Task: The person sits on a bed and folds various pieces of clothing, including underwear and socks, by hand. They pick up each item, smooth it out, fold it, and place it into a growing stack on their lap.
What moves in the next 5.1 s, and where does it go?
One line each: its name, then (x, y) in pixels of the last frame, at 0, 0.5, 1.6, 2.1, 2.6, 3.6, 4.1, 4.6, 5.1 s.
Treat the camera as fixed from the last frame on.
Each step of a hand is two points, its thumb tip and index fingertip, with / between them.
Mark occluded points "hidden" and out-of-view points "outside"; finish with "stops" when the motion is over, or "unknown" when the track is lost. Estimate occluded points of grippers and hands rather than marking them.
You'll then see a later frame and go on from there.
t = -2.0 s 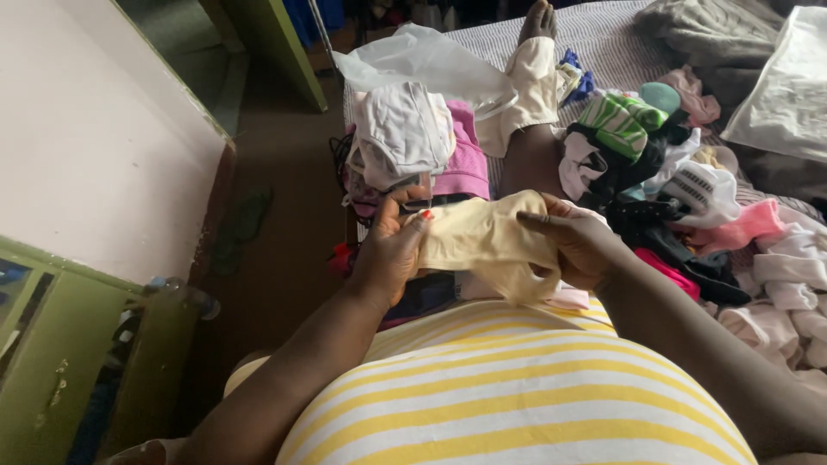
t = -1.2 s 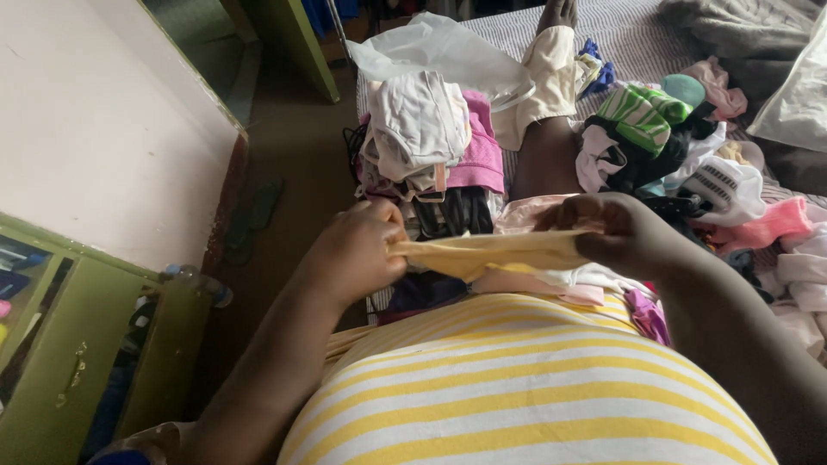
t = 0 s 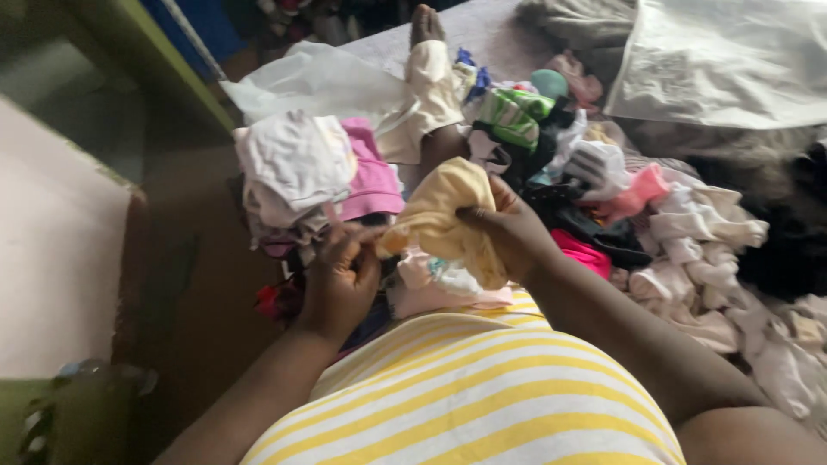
pale yellow underwear: (450, 217) (457, 221) (448, 247) stops
black polka-dot underwear: hidden hidden (404, 250) (395, 255) (398, 248) (371, 243) (364, 267) (363, 258) (368, 294)
left hand: (374, 243)/(386, 229) (416, 269)/(429, 248) (370, 249)/(357, 207) (365, 270)/(345, 217) (359, 285)/(363, 279) (318, 236)/(314, 237) (309, 246)/(303, 247) (323, 282)/(315, 225) (381, 292)/(384, 293)
right hand: (452, 210)/(460, 186) (476, 234)/(475, 228) (451, 217)/(442, 212) (442, 213)/(434, 216) (444, 203)/(448, 200) (413, 184)/(416, 191) (426, 194)/(395, 194) (394, 250)/(416, 224) (379, 270)/(372, 251)

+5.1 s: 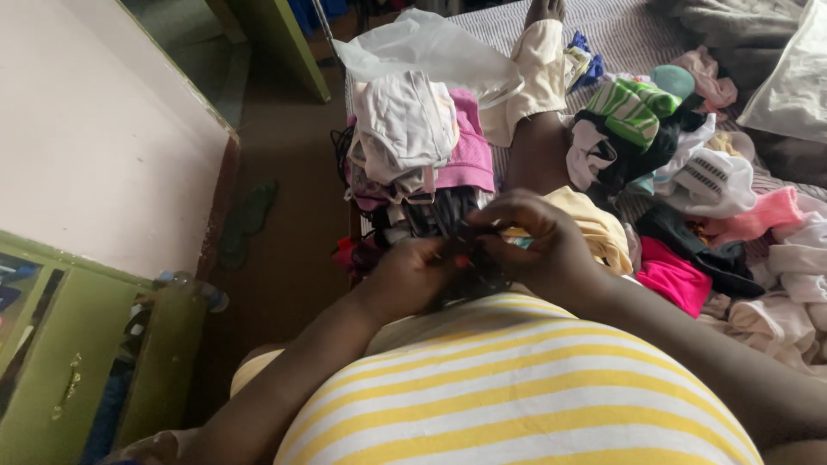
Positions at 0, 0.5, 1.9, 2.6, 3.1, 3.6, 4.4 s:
black polka-dot underwear: (468, 258) (470, 265) (582, 200) (578, 206) stops
plain black underwear: hidden hidden (664, 140) (678, 146) (551, 183) (451, 241) (441, 233)
left hand: (466, 263)/(467, 264) (461, 270)/(468, 255) (529, 254)/(560, 218) (494, 256)/(510, 233) (513, 280)/(512, 218) (432, 245)/(446, 216) (429, 225)/(423, 204)
right hand: (480, 239)/(477, 218) (467, 277)/(473, 261) (587, 230)/(581, 202) (718, 135)/(716, 139) (570, 165)/(541, 137) (461, 264)/(454, 226) (503, 218)/(498, 207)

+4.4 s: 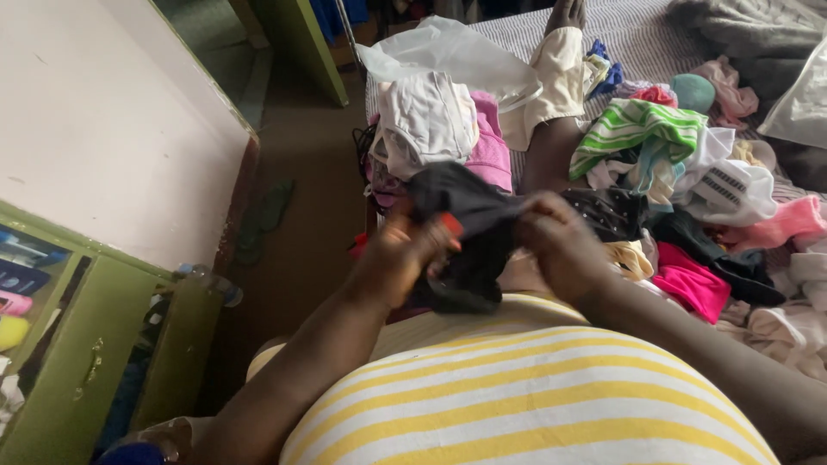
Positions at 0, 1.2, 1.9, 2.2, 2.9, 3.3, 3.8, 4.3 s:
plain black underwear: (463, 232) (457, 263) (474, 244) (506, 246) (496, 257) (489, 228) (524, 238) (611, 208)
left hand: (451, 225)/(445, 205) (385, 233)/(356, 262) (414, 256)/(384, 236) (456, 310)/(461, 281) (476, 221)/(467, 219) (499, 258)/(491, 194) (466, 254)/(490, 214) (581, 236)/(582, 190)
right hand: (522, 223)/(517, 212) (519, 271)/(526, 260) (557, 232)/(558, 228) (559, 190)/(564, 185) (507, 231)/(496, 215) (487, 254)/(495, 251) (580, 182)/(584, 191) (633, 207)/(666, 162)

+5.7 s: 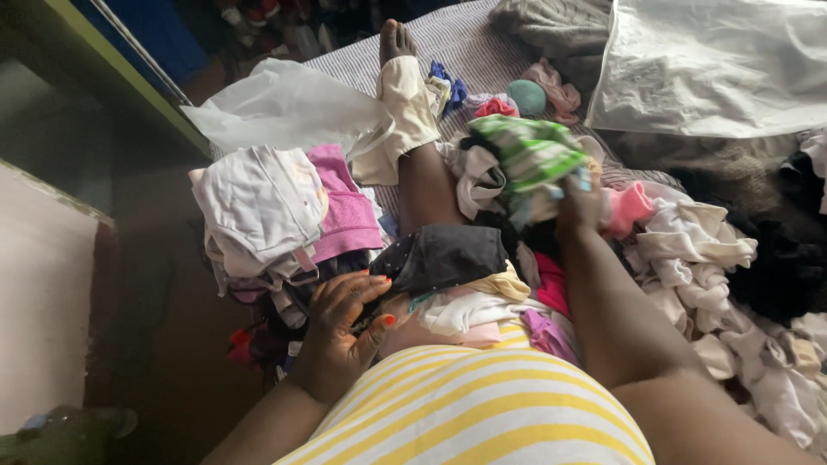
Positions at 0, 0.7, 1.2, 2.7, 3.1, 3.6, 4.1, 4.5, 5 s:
dark brown-black underwear: hidden (545, 151) (561, 186) (334, 332) (303, 369) (329, 421) (318, 424) (313, 442) (222, 376)
green and white striped garment: (532, 151) (597, 162) (587, 186) stops
light blue garment: (536, 200) (551, 216) (564, 231) stops
left hand: (389, 318)/(390, 286) (388, 323)/(387, 290) (389, 334)/(386, 303) (228, 328)/(216, 317) (257, 347)/(247, 331) (259, 428)/(257, 401) outside (334, 376)/(328, 322) (206, 322)/(221, 294)
right hand: (562, 172)/(585, 163) (532, 187)/(553, 173) (614, 161)/(624, 178) (421, 240)/(409, 221) (381, 293)/(362, 279) (422, 370)/(406, 358) (396, 300)/(403, 282) (338, 354)/(321, 339) (352, 304)/(335, 322)

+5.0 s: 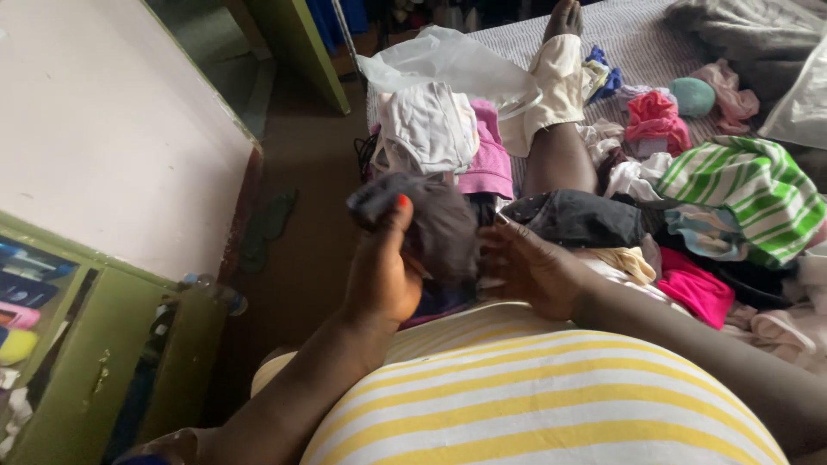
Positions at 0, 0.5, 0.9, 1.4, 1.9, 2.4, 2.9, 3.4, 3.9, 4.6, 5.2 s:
dark brown-black underwear: (424, 222) (495, 245) (496, 243) (559, 207) (550, 214) (584, 196) stops
coral pink underwear: (656, 121) (656, 121) (656, 121) (656, 121) (656, 121) (656, 121) (649, 123) (695, 152) (499, 222) (498, 246) (494, 256)
left hand: (405, 192)/(407, 182) (461, 247)/(452, 226) (474, 253)/(464, 241) (490, 240)/(480, 216) (489, 251)/(488, 225) (459, 225)/(465, 216) (462, 222)/(468, 216) (458, 226)/(465, 218) (466, 238)/(461, 215) (487, 277)/(485, 257) (477, 298)/(464, 289)
right hand: (501, 223)/(473, 241) (496, 250)/(481, 234) (522, 254)/(504, 218) (576, 198)/(582, 175) (541, 234)/(543, 196) (633, 175)/(632, 168) (631, 154)/(665, 131) (720, 145)/(713, 149) (529, 210)/(526, 203) (507, 223)/(507, 234) (507, 226)/(507, 221)

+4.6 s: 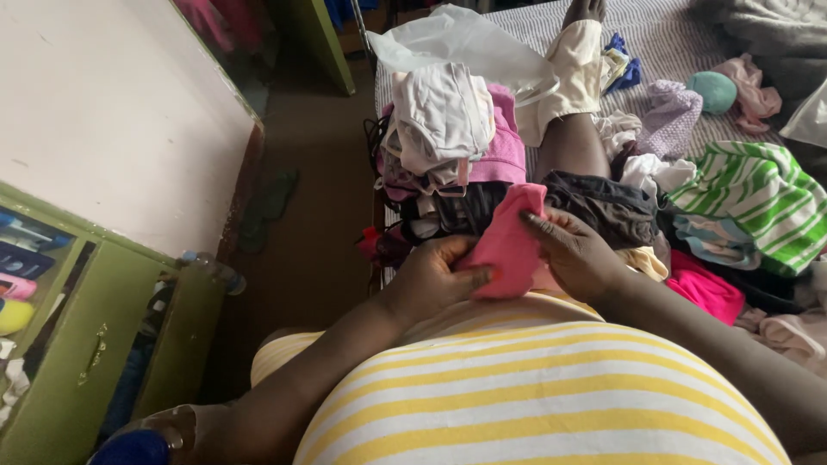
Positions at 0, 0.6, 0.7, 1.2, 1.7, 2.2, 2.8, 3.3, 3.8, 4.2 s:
coral pink underwear: (509, 243) (505, 254) (508, 251) (465, 252) (503, 240) (513, 218) (480, 241) (578, 223) (557, 231) (576, 245)
left hand: (498, 276)/(496, 254) (488, 297)/(475, 287) (482, 290)/(471, 286) (434, 220)/(440, 212) (450, 249)/(455, 227) (453, 227)/(446, 222) (463, 244)/(455, 223) (460, 242)/(456, 217) (436, 221)/(437, 202) (387, 204)/(390, 196)
right hand: (522, 222)/(521, 232) (522, 224)/(522, 220) (530, 218)/(534, 216) (506, 286)/(508, 272) (529, 216)/(525, 228) (520, 190)/(502, 200) (499, 234)/(498, 229) (608, 219)/(655, 172) (586, 222)/(600, 182) (639, 132)/(640, 137)

